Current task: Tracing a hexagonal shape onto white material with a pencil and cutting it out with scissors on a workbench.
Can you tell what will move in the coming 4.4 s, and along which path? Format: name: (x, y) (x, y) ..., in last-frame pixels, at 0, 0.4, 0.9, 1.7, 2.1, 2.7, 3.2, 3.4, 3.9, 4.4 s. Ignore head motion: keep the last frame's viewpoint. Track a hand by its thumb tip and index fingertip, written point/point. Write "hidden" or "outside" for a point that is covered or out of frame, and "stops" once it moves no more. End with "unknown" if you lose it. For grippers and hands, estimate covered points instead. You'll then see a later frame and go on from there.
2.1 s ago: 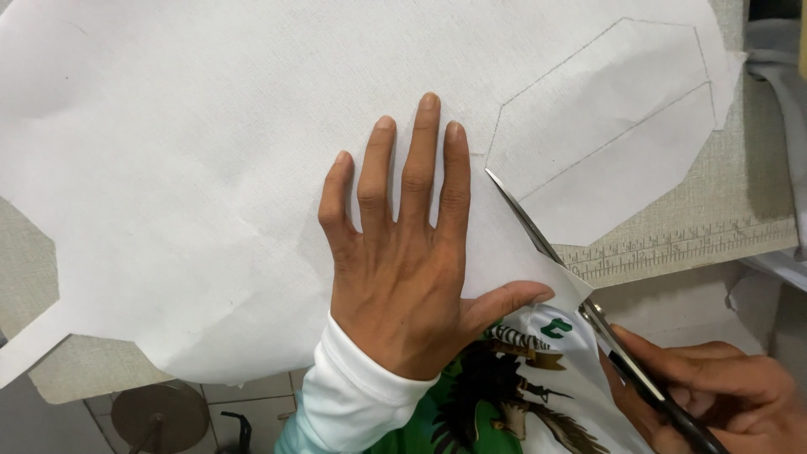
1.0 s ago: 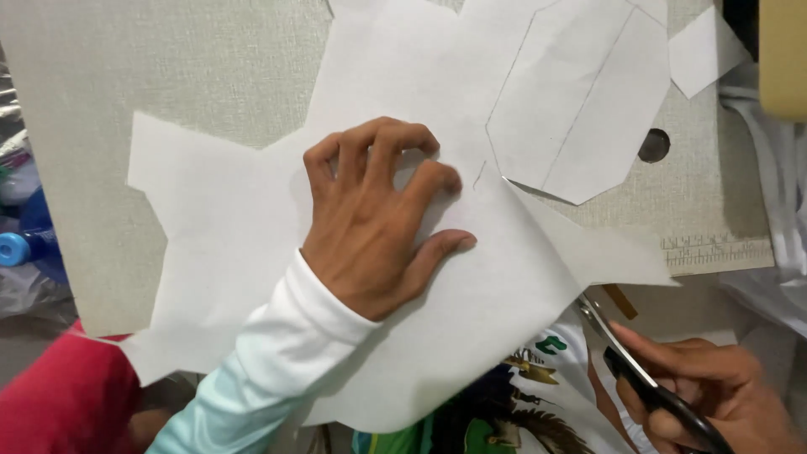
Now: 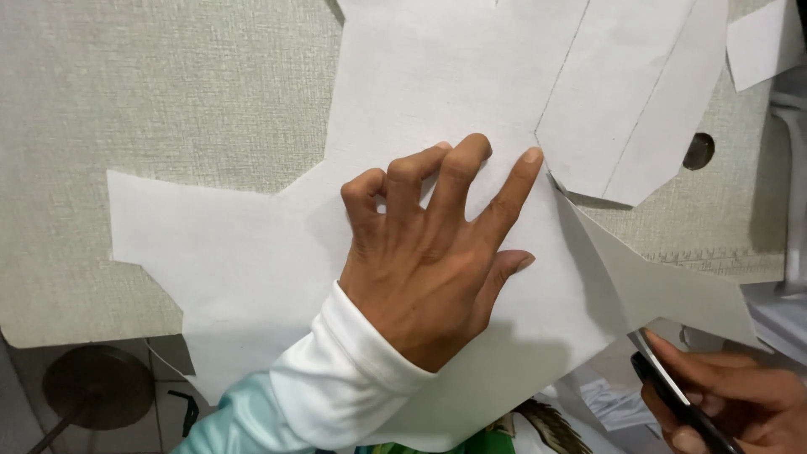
black-handled metal scissors: (638, 343) (644, 349) (645, 354) (640, 356) (637, 359) (638, 365) (640, 365) (639, 362) (640, 353) (621, 352)
large white sheet with pencil outline: (435, 240) (432, 243) (431, 245) (426, 243) (425, 247) (426, 249) (428, 249) (429, 249) (432, 258) (435, 289)
left hand: (517, 261)/(529, 163) (520, 266)/(529, 166) (522, 271)/(531, 166) (528, 267)/(533, 170) (528, 273)/(533, 173) (523, 278)/(532, 178) (525, 281)/(533, 179) (525, 281)/(534, 179) (503, 267)/(524, 186) (449, 200)/(506, 122)
right hand: (662, 428)/(648, 324) (660, 434)/(650, 324) (665, 399)/(664, 360) (652, 439)/(653, 344) (651, 441)/(647, 345) (653, 431)/(650, 344) (657, 441)/(647, 340) (654, 433)/(639, 342) (650, 415)/(650, 316) (629, 405)/(620, 320)

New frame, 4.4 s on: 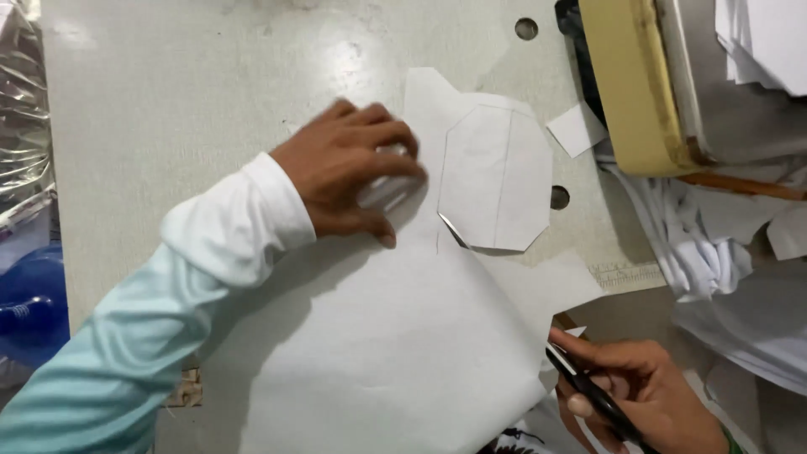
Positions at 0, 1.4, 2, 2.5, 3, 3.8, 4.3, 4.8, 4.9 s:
black-handled metal scissors: (555, 353) (580, 308) (558, 310) (581, 324) (573, 363) (578, 330) (593, 323) (565, 323) (559, 328)
large white sheet with pencil outline: (391, 309) (275, 171) (226, 97) (250, 129) (274, 168) (271, 152) (273, 152) stops
left hand: (393, 243)/(422, 188) (305, 63)/outside (406, 67)/(389, 5) (451, 171)/(491, 132) (465, 288)/(488, 166) stops
right hand: (570, 398)/(550, 327) (596, 404)/(601, 321) (592, 412)/(584, 340) (626, 392)/(598, 341) (635, 449)/(597, 383) (632, 405)/(593, 343) (656, 403)/(612, 336) (600, 402)/(579, 328) (589, 407)/(574, 336)

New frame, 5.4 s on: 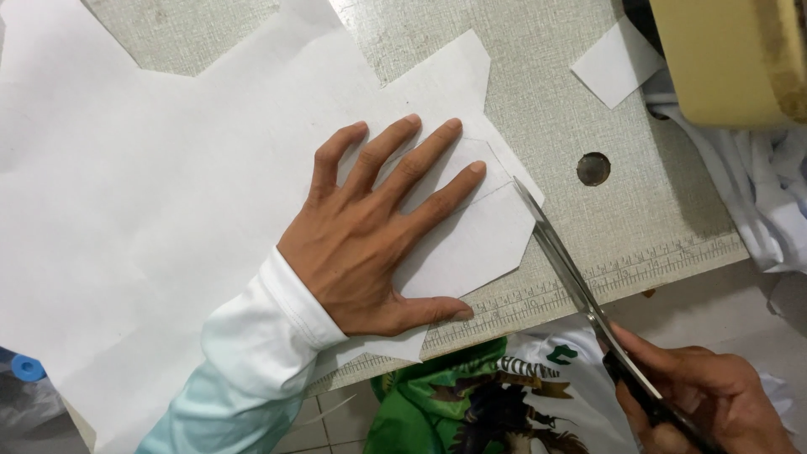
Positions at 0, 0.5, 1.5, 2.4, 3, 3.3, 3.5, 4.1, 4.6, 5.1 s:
large white sheet with pencil outline: (195, 212) (201, 207) (206, 203) (210, 199) (213, 196) stops
right hand: (626, 411)/(614, 330) (636, 416)/(615, 324) (635, 423)/(617, 326) (641, 417)/(611, 320) (632, 412)/(610, 322) (629, 427)/(609, 323) (634, 421)/(609, 321) (642, 420)/(614, 321) (652, 429)/(619, 327) (639, 414)/(616, 316)

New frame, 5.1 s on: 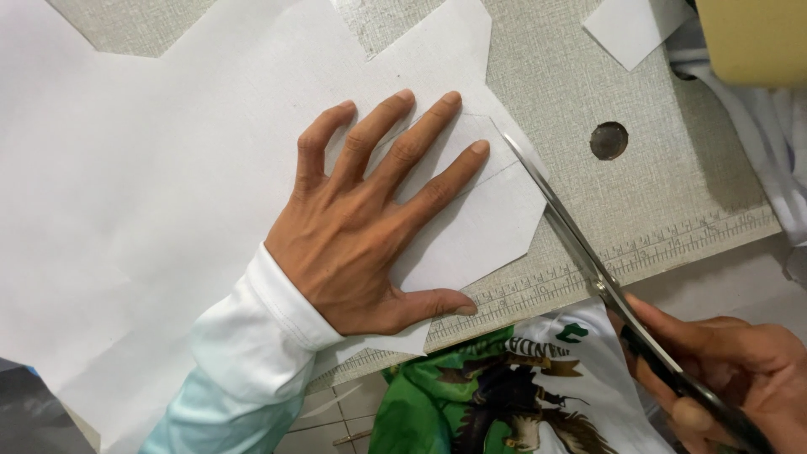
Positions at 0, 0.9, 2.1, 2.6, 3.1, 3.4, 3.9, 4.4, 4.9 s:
black-handled metal scissors: (607, 286) (604, 282) (592, 272) (598, 277) (665, 340) (679, 341) (690, 363) (668, 367) (670, 364)
large white sheet with pencil outline: (183, 192) (185, 188) (191, 181) (187, 172) (249, 189) (246, 213) (236, 217) (253, 199) (256, 200)
left hand: (479, 321)/(482, 147) (480, 320)/(482, 146) (483, 318)/(485, 145) (457, 324)/(511, 172) (491, 373)/(515, 296) (474, 374)/(516, 288) (535, 396)/(511, 315) (525, 357)/(535, 313) (525, 331)/(539, 309)
right hand: (654, 401)/(630, 298) (654, 389)/(618, 299) (636, 400)/(612, 281) (652, 398)/(630, 297) outside/(692, 349) outside/(704, 343) outside/(705, 363) (790, 433)/(692, 369) (754, 435)/(696, 371)

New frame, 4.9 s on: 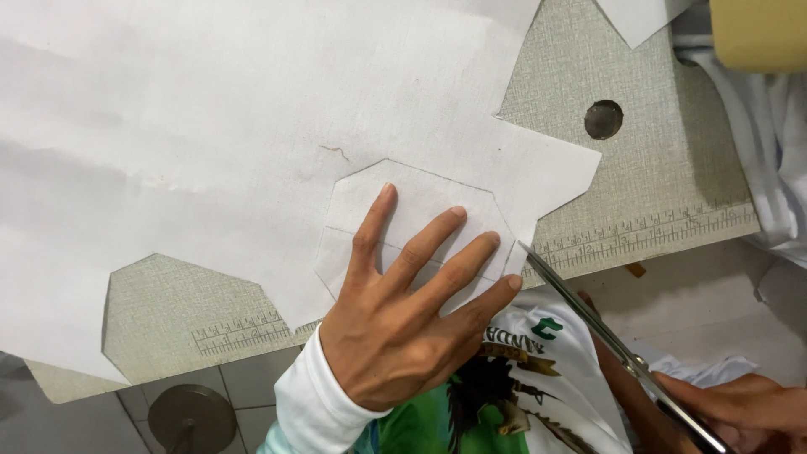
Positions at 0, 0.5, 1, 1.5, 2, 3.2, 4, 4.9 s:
black-handled metal scissors: (637, 366) (628, 368) (617, 372) (600, 371) (592, 363) (585, 354) (588, 360) (582, 365)
large white sheet with pencil outline: (233, 136) (243, 131) (255, 124) (254, 120) (255, 121) (266, 118) (272, 117) (289, 109)
left hand: (497, 304)/(514, 280) (494, 312)/(516, 286) (483, 322)/(499, 272) (483, 312)/(493, 265) (491, 326)/(494, 264) (491, 315)/(495, 267) (497, 313)/(497, 264) (500, 305)/(505, 265)
right hand: (709, 439)/(661, 375) outside/(650, 387) (692, 444)/(632, 384) (647, 451)/(618, 359) (634, 442)/(616, 368) (614, 423)/(592, 363) (637, 442)/(596, 348) (623, 418)/(612, 309)

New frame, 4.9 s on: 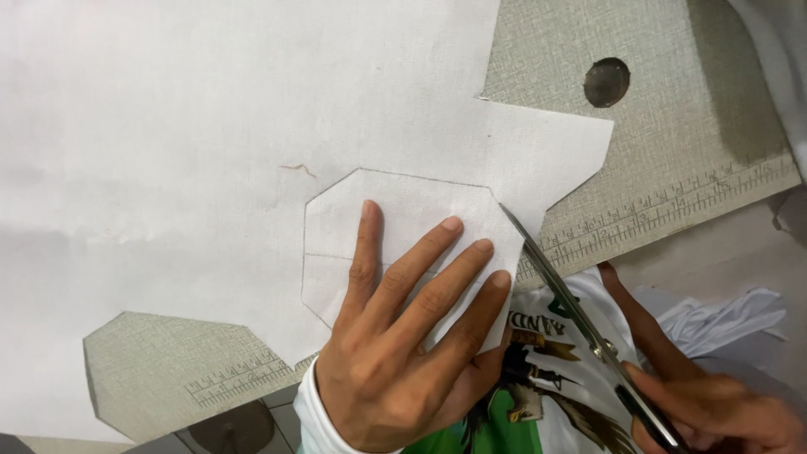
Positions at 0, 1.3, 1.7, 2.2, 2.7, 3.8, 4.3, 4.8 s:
black-handled metal scissors: (603, 349) (594, 345) (593, 346) (693, 278) (618, 316) (632, 325) (639, 320) (644, 329)
large white sheet with pencil outline: (202, 158) (207, 147) (196, 156) (117, 266) (235, 103) (217, 119) (244, 103) (231, 150)
left hand: (504, 334)/(505, 283) (510, 329)/(512, 286) (506, 340)/(511, 300) (356, 363)/(265, 325) (393, 302)/(351, 126) (465, 360)/(401, 194) (488, 313)/(412, 187) (559, 285)/(445, 178)
right hand: (653, 402)/(629, 286) (652, 403)/(605, 321) (721, 424)/(598, 354) (633, 348)/(617, 331) (687, 398)/(610, 341) (760, 365)/(668, 327) (727, 369)/(664, 306) (702, 387)/(653, 325)

